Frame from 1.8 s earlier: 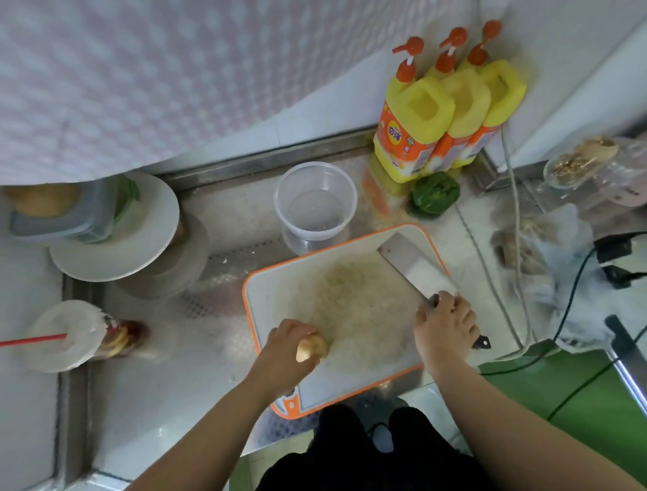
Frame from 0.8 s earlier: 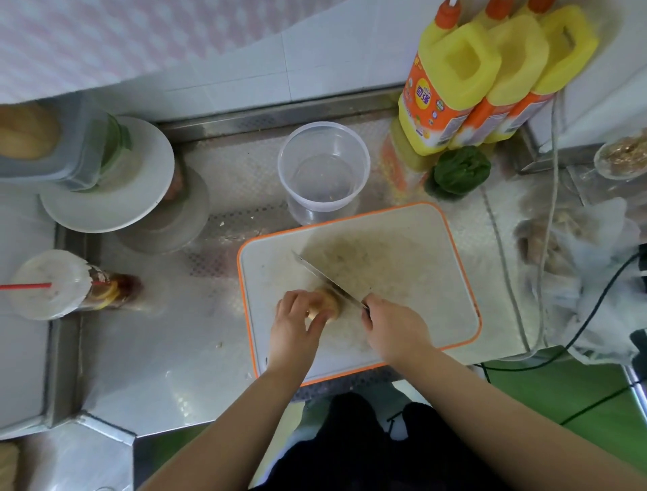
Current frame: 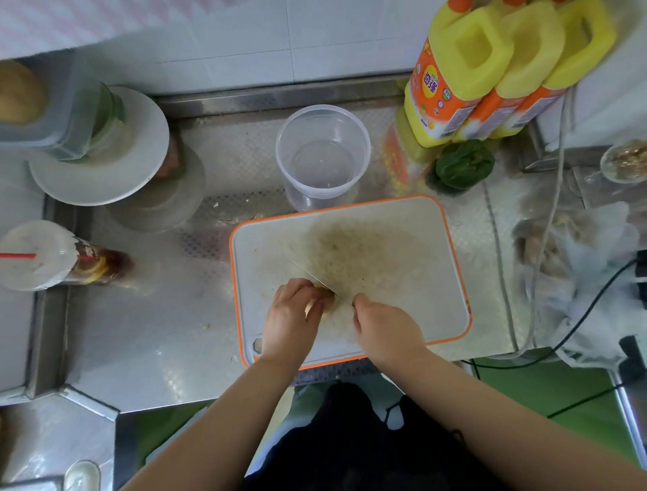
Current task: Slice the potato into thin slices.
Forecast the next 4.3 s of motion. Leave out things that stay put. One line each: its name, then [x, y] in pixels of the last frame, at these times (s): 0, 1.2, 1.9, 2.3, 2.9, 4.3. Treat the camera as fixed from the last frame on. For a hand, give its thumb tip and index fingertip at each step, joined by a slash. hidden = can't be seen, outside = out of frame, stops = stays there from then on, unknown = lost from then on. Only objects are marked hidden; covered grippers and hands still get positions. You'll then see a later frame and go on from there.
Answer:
black-handled kitchen cleaver: [327, 288] [334, 296] [327, 291] [340, 301] [320, 286] [321, 284]
left hand: [320, 300]/[323, 300] [323, 301]/[325, 301] [324, 300]/[321, 296] [350, 279]/[321, 287] [325, 298]/[320, 300] [324, 294]/[319, 292]
right hand: [360, 310]/[360, 311] [369, 316]/[364, 314] [369, 315]/[360, 307] [370, 319]/[360, 308] [359, 313]/[354, 308] [360, 315]/[349, 302]

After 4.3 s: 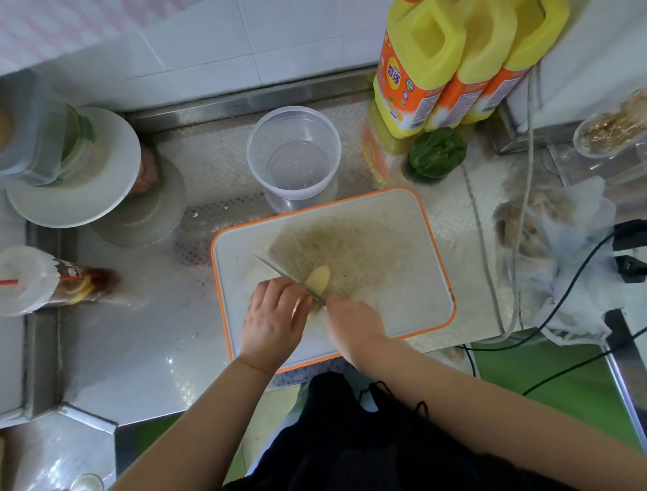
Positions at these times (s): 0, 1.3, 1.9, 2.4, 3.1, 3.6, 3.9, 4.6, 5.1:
left hand: [303, 294]/[299, 292] [300, 301]/[300, 300] [320, 299]/[308, 294] [299, 304]/[298, 304] stops
right hand: [344, 311]/[332, 299] [337, 312]/[331, 305] [336, 310]/[330, 296] [333, 304]/[332, 300] [342, 322]/[337, 313] [337, 308]/[333, 304] stops

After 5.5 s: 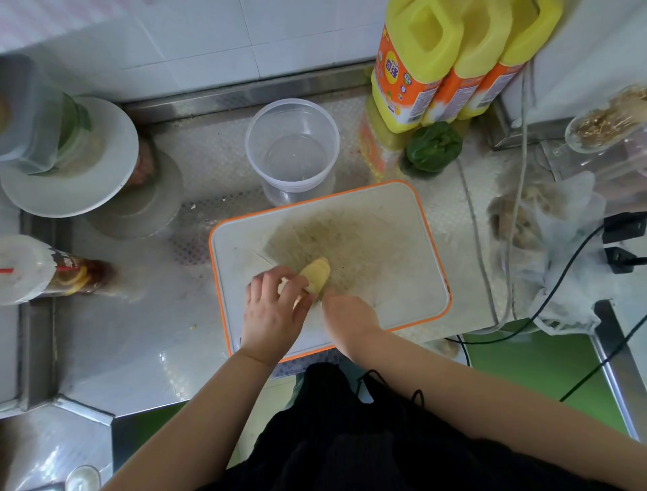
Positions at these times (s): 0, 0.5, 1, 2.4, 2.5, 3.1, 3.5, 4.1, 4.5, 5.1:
black-handled kitchen cleaver: [298, 278] [298, 280] [292, 287] [309, 292] [311, 291] [297, 289] [296, 291] [292, 291] [295, 291] [300, 293]
peeled yellow potato: [305, 293] [306, 299] [303, 300] [316, 277] [316, 277] [302, 303] [301, 302] [299, 303] [300, 303] [304, 292]
left hand: [307, 288]/[301, 281] [297, 291]/[294, 289] [298, 297]/[297, 294] [322, 287]/[302, 293] [324, 286]/[303, 290] [295, 300]/[295, 299] [294, 299]/[295, 297] [293, 300]/[295, 297] [292, 302]/[296, 298] [316, 290]/[303, 295]
right hand: [340, 304]/[331, 293] [335, 300]/[332, 298] [336, 313]/[332, 304] [332, 306]/[330, 295] [334, 307]/[329, 285] [324, 305]/[327, 301] [327, 311]/[327, 305] [328, 313]/[327, 308] [333, 313]/[328, 307] [333, 312]/[326, 302]

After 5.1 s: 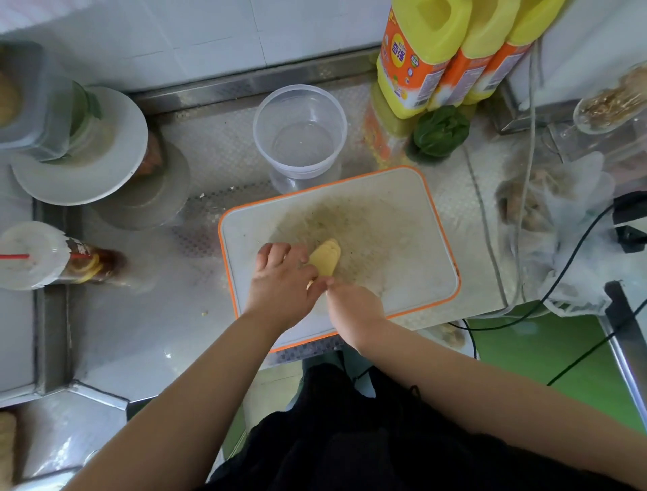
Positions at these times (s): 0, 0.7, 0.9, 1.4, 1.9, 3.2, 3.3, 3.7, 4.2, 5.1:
black-handled kitchen cleaver: [310, 277] [307, 277] [303, 274] [303, 274] [304, 273] [311, 248] [302, 268] [302, 277] [304, 278] [307, 282]
peeled yellow potato: [314, 275] [312, 287] stops
left hand: [327, 273]/[313, 279] [304, 283]/[306, 280] [303, 282]/[304, 280] [304, 281]/[303, 280] [304, 282]/[305, 282] [301, 285]/[305, 287] [301, 285]/[304, 286] [300, 287]/[301, 286] [299, 285]/[302, 283] [299, 271]/[297, 267]
right hand: [343, 296]/[336, 286] [335, 293]/[335, 291] [338, 296]/[338, 292] [338, 294]/[338, 294] [338, 295]/[335, 293] [335, 279]/[343, 289] [332, 288]/[338, 292] [337, 298]/[339, 301] [336, 298]/[333, 299] [334, 296]/[334, 294]

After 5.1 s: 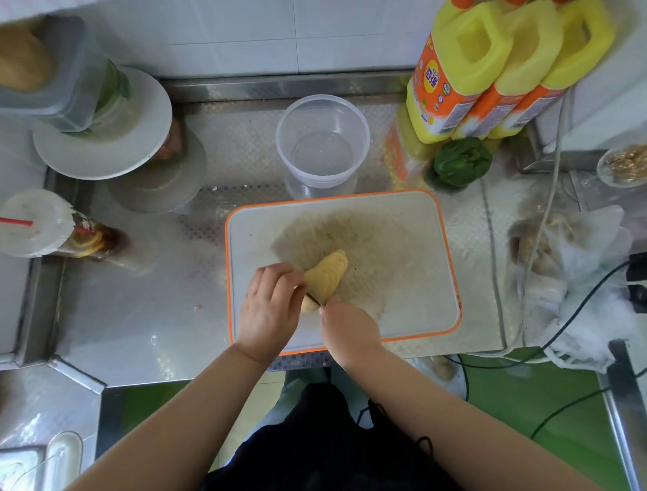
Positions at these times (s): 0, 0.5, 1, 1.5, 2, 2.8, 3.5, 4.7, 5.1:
black-handled kitchen cleaver: [306, 292] [300, 287] [299, 289] [297, 288] [303, 293] [298, 279] [298, 291] [304, 298] [299, 293]
left hand: [301, 280]/[299, 276] [299, 297]/[298, 297] [297, 297]/[301, 296] [298, 296]/[300, 297] [317, 285]/[305, 283] [297, 303]/[294, 302] [297, 299]/[296, 297] [299, 291]/[300, 284] [293, 282]/[291, 278]
right hand: [331, 311]/[332, 308] [329, 312]/[328, 313] [330, 312]/[331, 312] [325, 313]/[325, 312] [332, 318]/[326, 305] [320, 305]/[326, 311] [326, 323]/[328, 323] [322, 315]/[322, 312] [322, 314]/[322, 312]

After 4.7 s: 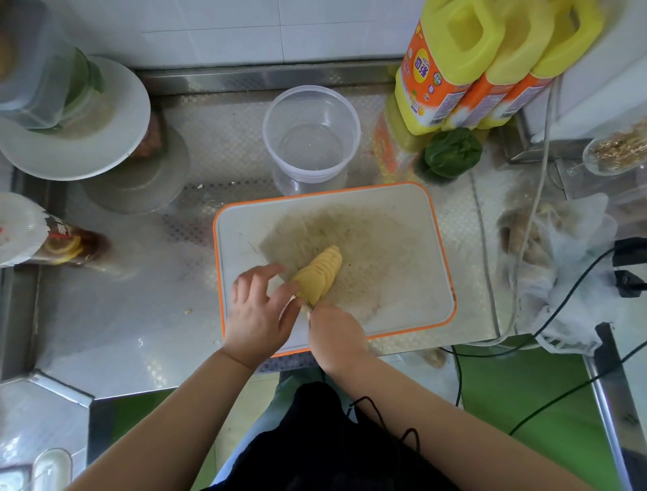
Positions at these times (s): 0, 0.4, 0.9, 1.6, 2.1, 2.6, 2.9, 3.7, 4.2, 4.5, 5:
black-handled kitchen cleaver: [299, 297] [294, 292] [293, 280] [294, 279] [297, 272] [291, 284] [293, 286] [297, 282] [311, 266] [315, 265] [297, 280]
peeled yellow potato: [301, 298] [297, 302] [298, 302] [297, 298] [297, 297] [294, 300] [294, 298] [295, 297] [300, 295] [304, 293] [287, 303]
left hand: [295, 290]/[295, 284] [289, 282]/[286, 278] [295, 302]/[294, 297] [294, 307]/[292, 303] [295, 304]/[292, 302] [292, 303]/[289, 304] [294, 303]/[290, 303] [289, 302]/[288, 302] [301, 307]/[294, 289] [303, 302]/[304, 278] [279, 309]/[273, 309]
right hand: [318, 313]/[317, 310] [318, 312]/[317, 310] [318, 305]/[324, 309] [317, 307]/[324, 313] [319, 300]/[330, 309] [317, 311]/[326, 318] [320, 312]/[327, 315] [321, 311]/[330, 316] [330, 301]/[343, 311] [337, 299]/[347, 309] [324, 308]/[335, 318]

